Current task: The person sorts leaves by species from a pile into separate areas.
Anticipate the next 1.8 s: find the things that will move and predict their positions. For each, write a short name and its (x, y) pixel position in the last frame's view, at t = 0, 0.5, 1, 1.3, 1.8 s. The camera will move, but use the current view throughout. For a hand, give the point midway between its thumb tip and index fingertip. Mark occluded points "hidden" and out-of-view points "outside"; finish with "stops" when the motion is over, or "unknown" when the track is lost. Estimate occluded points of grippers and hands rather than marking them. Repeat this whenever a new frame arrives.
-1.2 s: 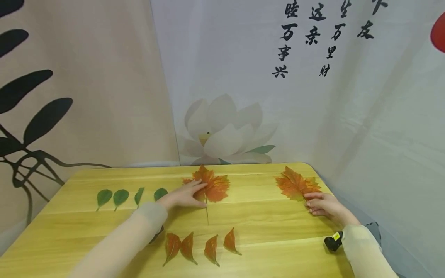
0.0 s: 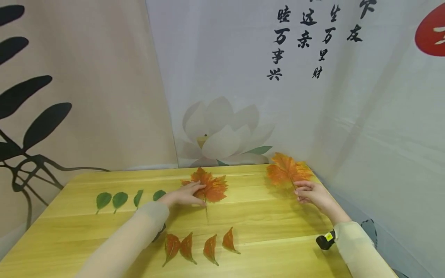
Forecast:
orange maple leaf: (288, 171) (280, 169) (269, 171) (262, 174) (253, 182)
right hand: (291, 187) (283, 185) (272, 188) (264, 191) (255, 197)

